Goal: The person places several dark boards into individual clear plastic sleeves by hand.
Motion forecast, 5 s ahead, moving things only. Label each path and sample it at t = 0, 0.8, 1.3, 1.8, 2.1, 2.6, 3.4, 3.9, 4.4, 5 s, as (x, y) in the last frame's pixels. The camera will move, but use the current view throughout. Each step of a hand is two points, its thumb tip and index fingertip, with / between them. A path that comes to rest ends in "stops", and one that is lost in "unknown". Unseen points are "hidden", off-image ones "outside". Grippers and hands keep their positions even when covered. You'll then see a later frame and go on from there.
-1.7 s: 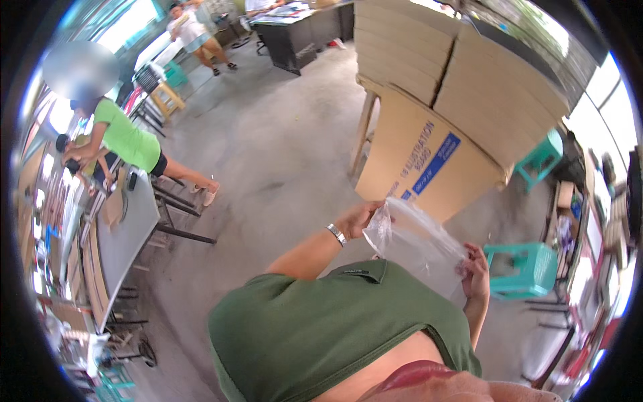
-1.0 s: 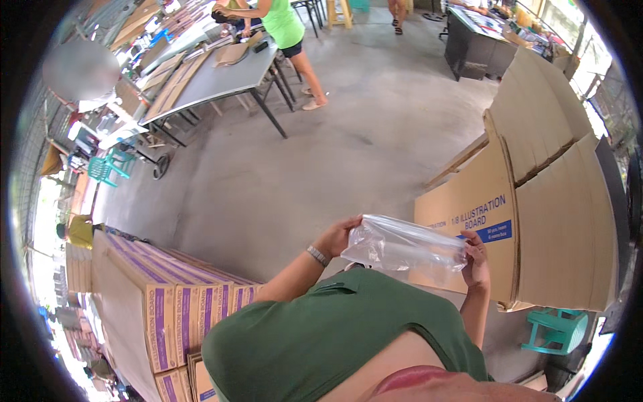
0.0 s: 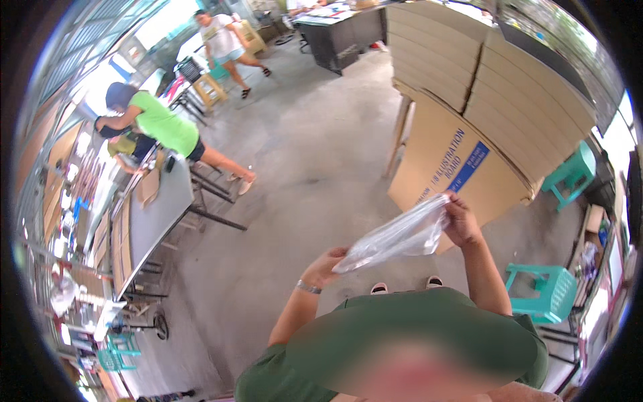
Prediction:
clear plastic sleeve: (397, 236) (593, 268) (616, 223) (628, 208) hidden hidden (619, 279) hidden hidden hidden
left hand: (351, 257)/(357, 251) (527, 233)/(527, 246) (571, 184)/(573, 189) (606, 188)/(606, 194) (615, 182)/(615, 186) (623, 229)/(623, 231) (612, 272)/(610, 273) unknown
right hand: (446, 202)/(441, 197) (578, 273)/(577, 269) (605, 247)/(605, 240) (615, 244)/(615, 242) (624, 235)/(624, 232) (619, 264)/(618, 266) (604, 299)/(603, 303) unknown

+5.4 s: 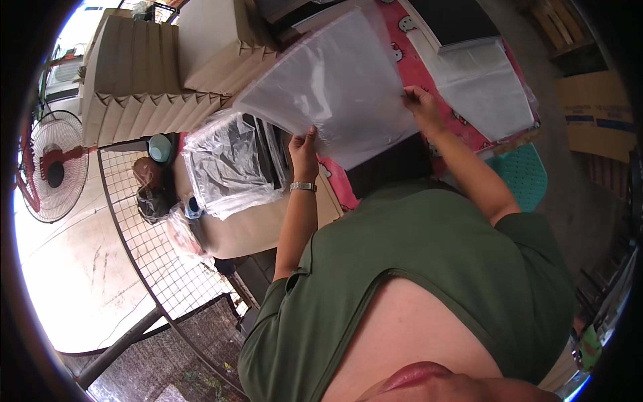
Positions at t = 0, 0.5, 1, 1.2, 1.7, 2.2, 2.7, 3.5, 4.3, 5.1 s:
clear plastic sleeve: (323, 82) (359, 127) (351, 128) (350, 139) (345, 141) (234, 152) (224, 159) (236, 160) hidden hidden
white-faced illustration board: (337, 98) (365, 134) (356, 127) (356, 138) (351, 139) (235, 150) (224, 159) (236, 160) hidden hidden
clear plastic sleeve: hidden hidden hidden hidden hidden hidden (482, 85) (482, 85) (489, 99) (465, 271)
left hand: (311, 128)/(313, 126) (346, 187)/(345, 182) (336, 175)/(327, 170) (333, 203)/(331, 200) (330, 172)/(336, 172) (276, 206)/(269, 199) (245, 173)/(253, 173) (350, 157)/(347, 147) (416, 142)/(422, 128) (477, 260)/(467, 254)
right hand: (400, 99)/(399, 94) (422, 161)/(422, 144) (416, 137)/(420, 137) (423, 163)/(423, 162) (418, 163)/(412, 158) (413, 133)/(406, 129) (470, 120)/(472, 114) (468, 117)/(471, 108) (433, 132)/(435, 129) (485, 283)/(484, 277)

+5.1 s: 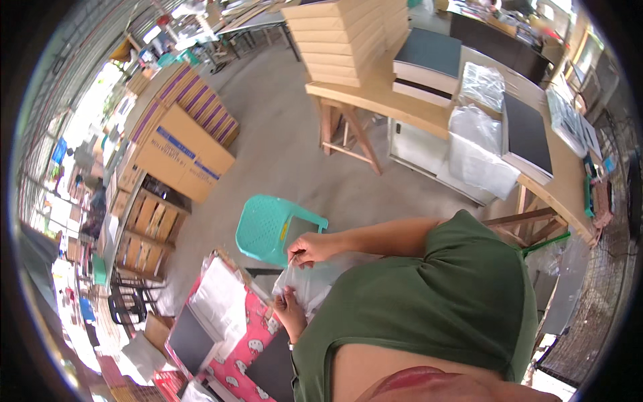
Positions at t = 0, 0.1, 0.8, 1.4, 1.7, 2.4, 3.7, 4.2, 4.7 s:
clear plastic sleeve: (306, 283) (321, 250) (370, 168) (290, 126) (270, 114) (232, 94) (256, 36) (261, 26) (250, 27)
left hand: (287, 287)/(294, 292) (309, 253)/(311, 255) (344, 163)/(346, 163) (285, 132)/(286, 132) (264, 113)/(261, 116) (216, 90)/(220, 90) (238, 49)/(240, 51) (244, 39)/(249, 40) (232, 33)/(234, 33)
right hand: (294, 264)/(296, 266) (315, 228)/(319, 233) (359, 146)/(359, 147) (295, 120)/(298, 123) (275, 108)/(278, 112) (247, 90)/(247, 95) (265, 28)/(264, 31) (279, 18)/(278, 20) (265, 21)/(265, 24)

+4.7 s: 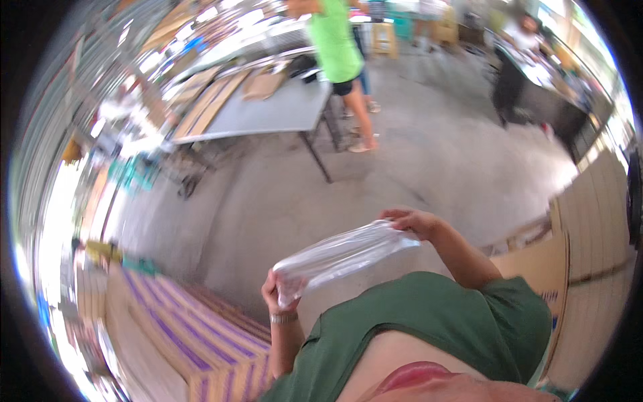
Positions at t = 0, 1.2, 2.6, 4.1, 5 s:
clear plastic sleeve: (342, 256) (394, 199) (395, 207) (362, 214) (241, 245)
left hand: (266, 269)/(279, 273) (431, 208)/(444, 195) (398, 193)/(423, 214) (359, 230)/(353, 215) (229, 288)/(233, 280)
right hand: (392, 229)/(377, 225) (419, 179)/(410, 177) (402, 192)/(393, 191) (362, 204)/(352, 208) (243, 203)/(240, 207)

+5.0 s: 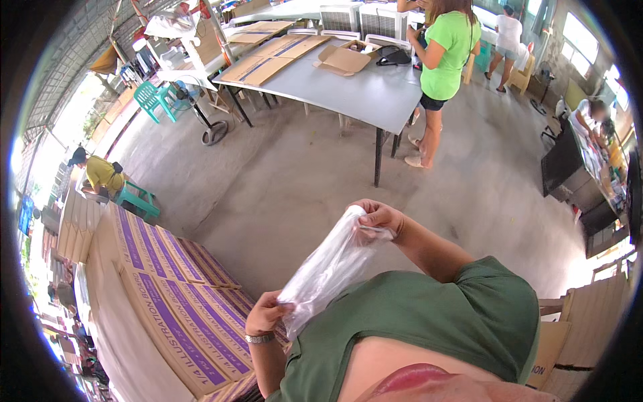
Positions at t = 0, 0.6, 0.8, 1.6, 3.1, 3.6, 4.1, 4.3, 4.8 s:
clear plastic sleeve: (330, 266) (244, 220) (241, 205) (259, 177) outside hidden hidden hidden hidden
left hand: (289, 307)/(294, 296) (189, 244)/(196, 240) (193, 217)/(200, 209) (231, 154)/(244, 154) outside unknown
right hand: (360, 220)/(351, 223) (280, 190)/(276, 192) (279, 185)/(277, 189) (295, 190)/(297, 180) unknown

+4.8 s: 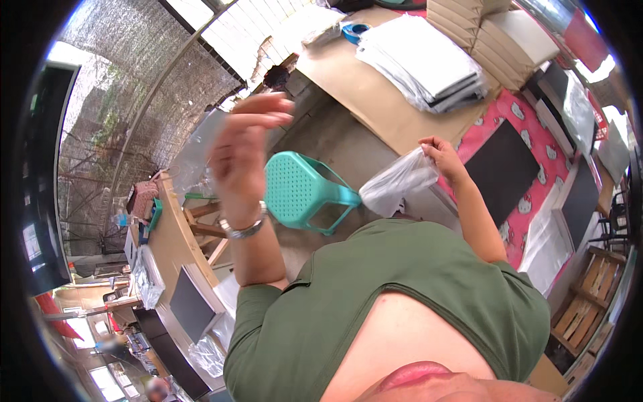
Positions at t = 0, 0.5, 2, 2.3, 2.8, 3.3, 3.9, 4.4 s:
clear plastic sleeve: (400, 182) (377, 82) (346, 62) (351, 62) (363, 45) (374, 32) (336, 41) (323, 59)
blue tape dispenser: (355, 32) (355, 32) (355, 32) (361, 29) (358, 22) (384, 13) (387, 20) (387, 20)
flat cardboard box in a plastic bag: (316, 28) (316, 28) (310, 21) (309, 25) (306, 26) (308, 15) (315, 29) (297, 45)
left hand: (262, 135)/(281, 121) (292, 51)/(289, 49) (313, 34)/(317, 27) (330, 33)/(338, 24) (314, 21)/(315, 22) (330, 23)/(332, 19) (338, 30)/(343, 22) (324, 34)/(330, 28)
right hand: (424, 147)/(420, 144) (391, 62)/(392, 60) (356, 40)/(358, 36) (358, 38)/(360, 38) (367, 33)/(362, 27) (383, 16)/(383, 14) (310, 31)/(318, 38) (308, 36)/(315, 53)

